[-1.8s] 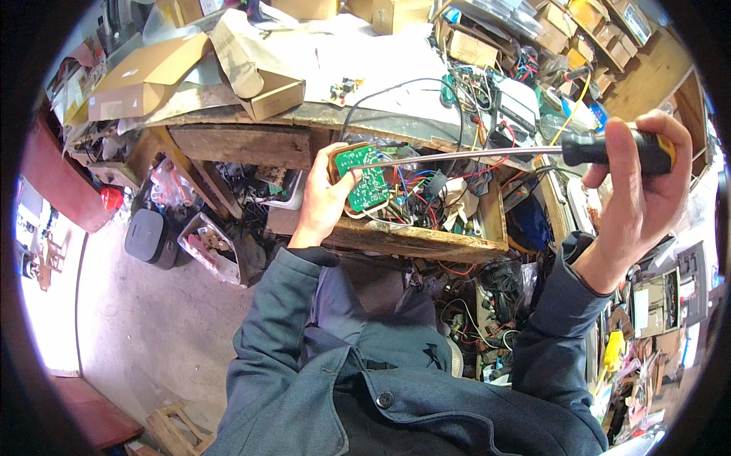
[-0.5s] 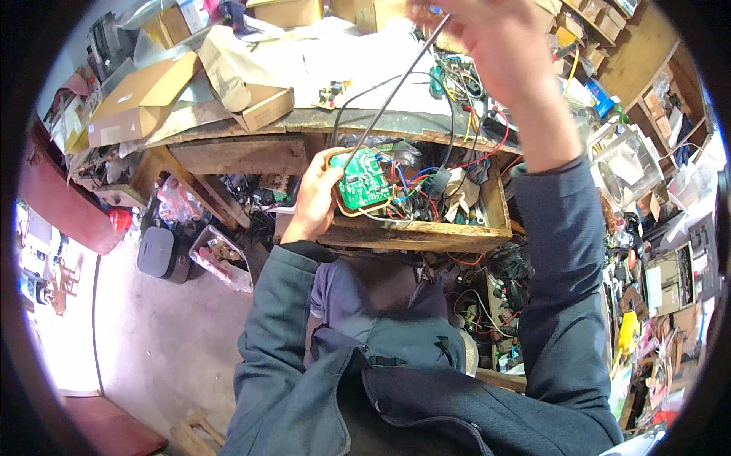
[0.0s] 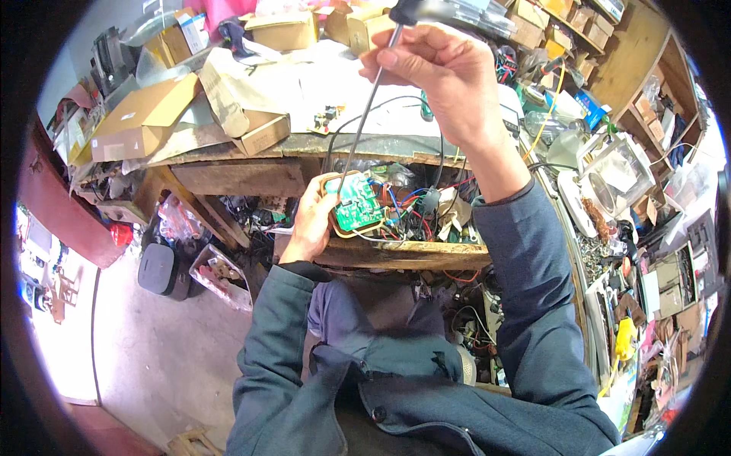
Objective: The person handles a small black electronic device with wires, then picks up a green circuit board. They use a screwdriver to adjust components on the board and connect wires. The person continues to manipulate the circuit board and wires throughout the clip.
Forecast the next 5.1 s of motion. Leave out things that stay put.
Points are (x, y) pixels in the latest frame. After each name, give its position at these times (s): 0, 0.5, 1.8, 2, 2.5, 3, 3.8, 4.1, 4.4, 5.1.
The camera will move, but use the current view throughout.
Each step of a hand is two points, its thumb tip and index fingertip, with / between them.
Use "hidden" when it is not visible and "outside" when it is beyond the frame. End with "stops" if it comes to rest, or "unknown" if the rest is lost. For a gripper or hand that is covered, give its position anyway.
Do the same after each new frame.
long screwdriver with black and yellow handle: (383, 67) (392, 78) (554, 97) (561, 109) (479, 109) (439, 112) (469, 123) (458, 122) (449, 119) (429, 115)
copper-brown plastic housing: (338, 221) (343, 222) (359, 233) (359, 233) (359, 233) (348, 229) (343, 223) (344, 222) (344, 223) (353, 223)
left hand: (340, 194)/(342, 175) (342, 193)/(345, 181) (382, 156)/(379, 153) (398, 130)/(390, 129) (374, 171)/(384, 157) (344, 189)/(332, 189) (338, 189)/(340, 185) stops
right hand: (381, 49)/(381, 43) (384, 59)/(387, 48) (541, 101)/(547, 83) (551, 113)/(555, 94) (470, 116)/(471, 96) (432, 116)/(435, 105) (456, 130)/(460, 113) (446, 129)/(449, 113) unknown

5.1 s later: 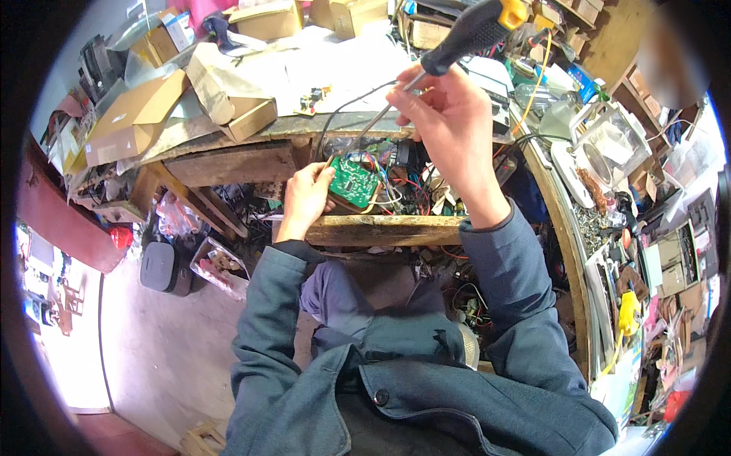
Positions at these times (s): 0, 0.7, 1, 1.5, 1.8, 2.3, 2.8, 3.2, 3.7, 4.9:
long screwdriver with black and yellow handle: (409, 85) (387, 70) (382, 83) (370, 85) (363, 81) (360, 85) (377, 84) (398, 76) (534, 79) (456, 155)
green and yellow circuit board with wires: (353, 182) (365, 196) stops
copper-brown plastic housing: (345, 202) (390, 201) (394, 201) (396, 201) (394, 199) (395, 201) (397, 201) (392, 199) stops
left hand: (332, 169)/(332, 168) (349, 195)/(339, 193) (351, 196)/(342, 191) (353, 199)/(342, 192) (351, 198)/(341, 191) (351, 198)/(337, 196) (352, 198)/(338, 193) (350, 191)/(336, 174) (385, 141)/(383, 137) (359, 195)/(358, 181)
right hand: (391, 96)/(401, 78) (385, 40)/(407, 31) (391, 51)/outside (373, 34)/outside (348, 86)/(353, 77) (343, 104)/(347, 88) (366, 98)/(365, 84) (391, 91)/(387, 75) (514, 86)/(519, 65) (437, 168)/(436, 151)

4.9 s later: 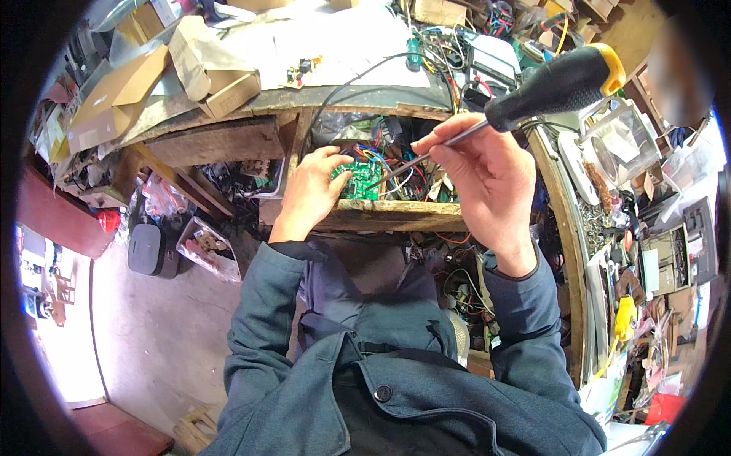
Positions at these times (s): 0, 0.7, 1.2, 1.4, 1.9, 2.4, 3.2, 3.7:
long screwdriver with black and yellow handle: (460, 137) (451, 139) (445, 139) (445, 140) (441, 143) (416, 140) (376, 112) (355, 109)
right hand: (438, 150)/(438, 131) (427, 150)/(430, 134) (418, 152)/(421, 135) (417, 153)/(421, 135) (413, 157)/(415, 136) (399, 151)/(398, 124) (355, 111)/(361, 20) (331, 92)/outside

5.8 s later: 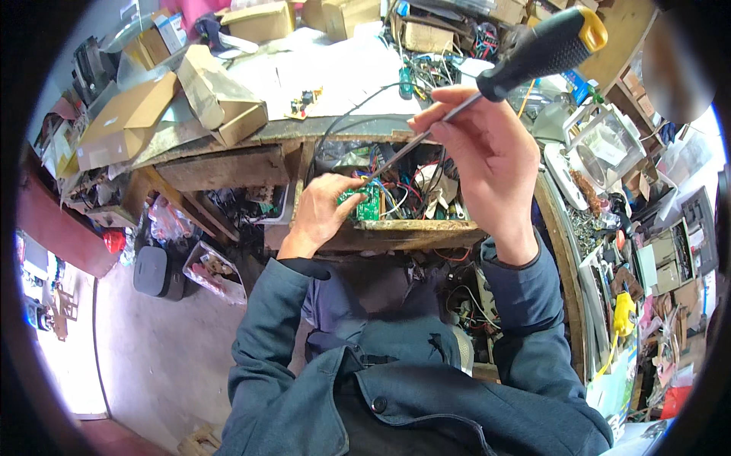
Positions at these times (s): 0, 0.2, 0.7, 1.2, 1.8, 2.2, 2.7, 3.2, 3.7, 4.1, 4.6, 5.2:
long screwdriver with black and yellow handle: (457, 111) (518, 109) (546, 143) (453, 136) (439, 137) (415, 130) (419, 108) (397, 122) (405, 99) (405, 105) (410, 107) (474, 101)
left hand: (360, 198)/(357, 183) (366, 167)/(364, 159) (377, 112)/(375, 112) (345, 184)/(342, 169) (356, 203)/(344, 172) (357, 205)/(345, 174) (355, 207)/(343, 174) (356, 207)/(344, 175) (356, 207)/(345, 176) (356, 207)/(344, 176) (356, 207)/(343, 175) (367, 201)/(363, 178)
right hand: (443, 125)/(436, 91) (497, 119)/(505, 85) (523, 150)/(535, 122) (441, 146)/(442, 121) (427, 146)/(430, 124) (408, 142)/(411, 115) (431, 82)/(449, 13) (389, 80)/outside (394, 88)/(404, 60) (392, 114)/(394, 107) (398, 123)/(394, 101) (454, 117)/(450, 93)

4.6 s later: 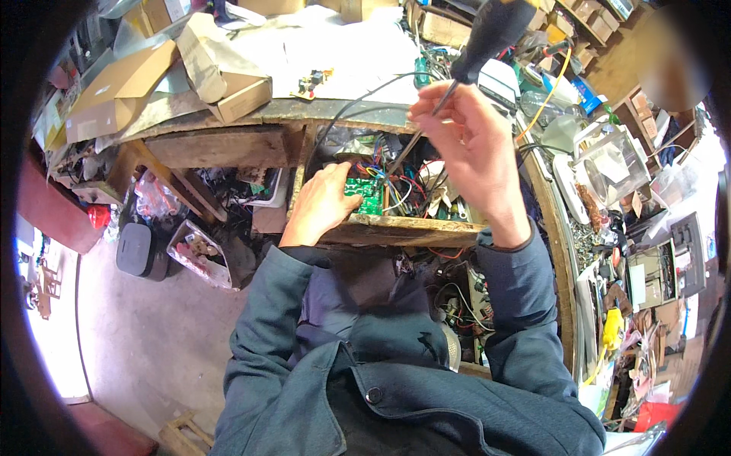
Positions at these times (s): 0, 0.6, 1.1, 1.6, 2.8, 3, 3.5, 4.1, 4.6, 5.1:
long screwdriver with black and yellow handle: (441, 103) (512, 108) (596, 164) (484, 183) (497, 230) stops
green and yellow circuit board with wires: (363, 196) (369, 194) (369, 194) (369, 194) (360, 191) (359, 188) (366, 181) (384, 159) (424, 142) (400, 157)
copper-brown plastic housing: (386, 198) (387, 197) (387, 197) (387, 197) (334, 193) (340, 191) (352, 197) (359, 195) (360, 194) (352, 199)
left hand: (357, 198)/(347, 163) (372, 193)/(369, 168) (395, 120)/(389, 119) (392, 104)/(398, 96) (336, 163)/(338, 159) (335, 164)/(338, 159) (342, 173)/(342, 156) (337, 173)/(338, 159) (342, 173)/(340, 162) (368, 163)/(370, 150)
right hand: (424, 117)/(424, 93) (489, 121)/(489, 95) (580, 162)/(589, 140) (483, 186)/(480, 170) (368, 196)/(369, 173) (364, 203)/(359, 167) (368, 206)/(355, 157) (392, 178)/(377, 136) (452, 126)/(417, 117) (420, 129)/(391, 128)

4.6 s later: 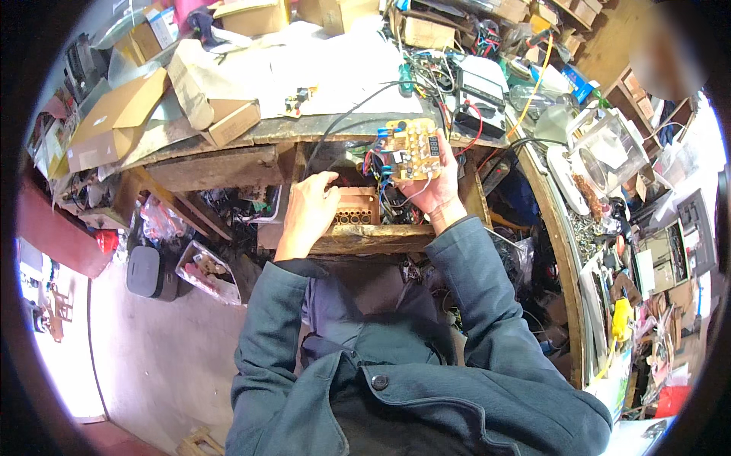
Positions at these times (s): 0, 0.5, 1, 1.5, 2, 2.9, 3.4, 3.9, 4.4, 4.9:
green and yellow circuit board with wires: (412, 149) (390, 167) (387, 168) (386, 170) (383, 170) (382, 174) (395, 175) (395, 174) (381, 174) (371, 171)
left hand: (336, 187)/(334, 176) (358, 175)/(361, 162) (352, 183)/(355, 178) (340, 175)/(350, 174) (338, 176)/(345, 180) (329, 191)/(334, 187) (214, 239)/(215, 236) (174, 260)/(171, 252) (220, 202)/(214, 186) (344, 168)/(349, 162)
right hand: (440, 131)/(405, 125) (409, 137)/(380, 139) (402, 141)/(375, 145) (401, 141)/(374, 145) (399, 143)/(378, 145) (399, 146)/(380, 148) (413, 146)/(388, 146) (409, 146)/(386, 148) (395, 143)/(374, 150) (397, 139)/(371, 150)

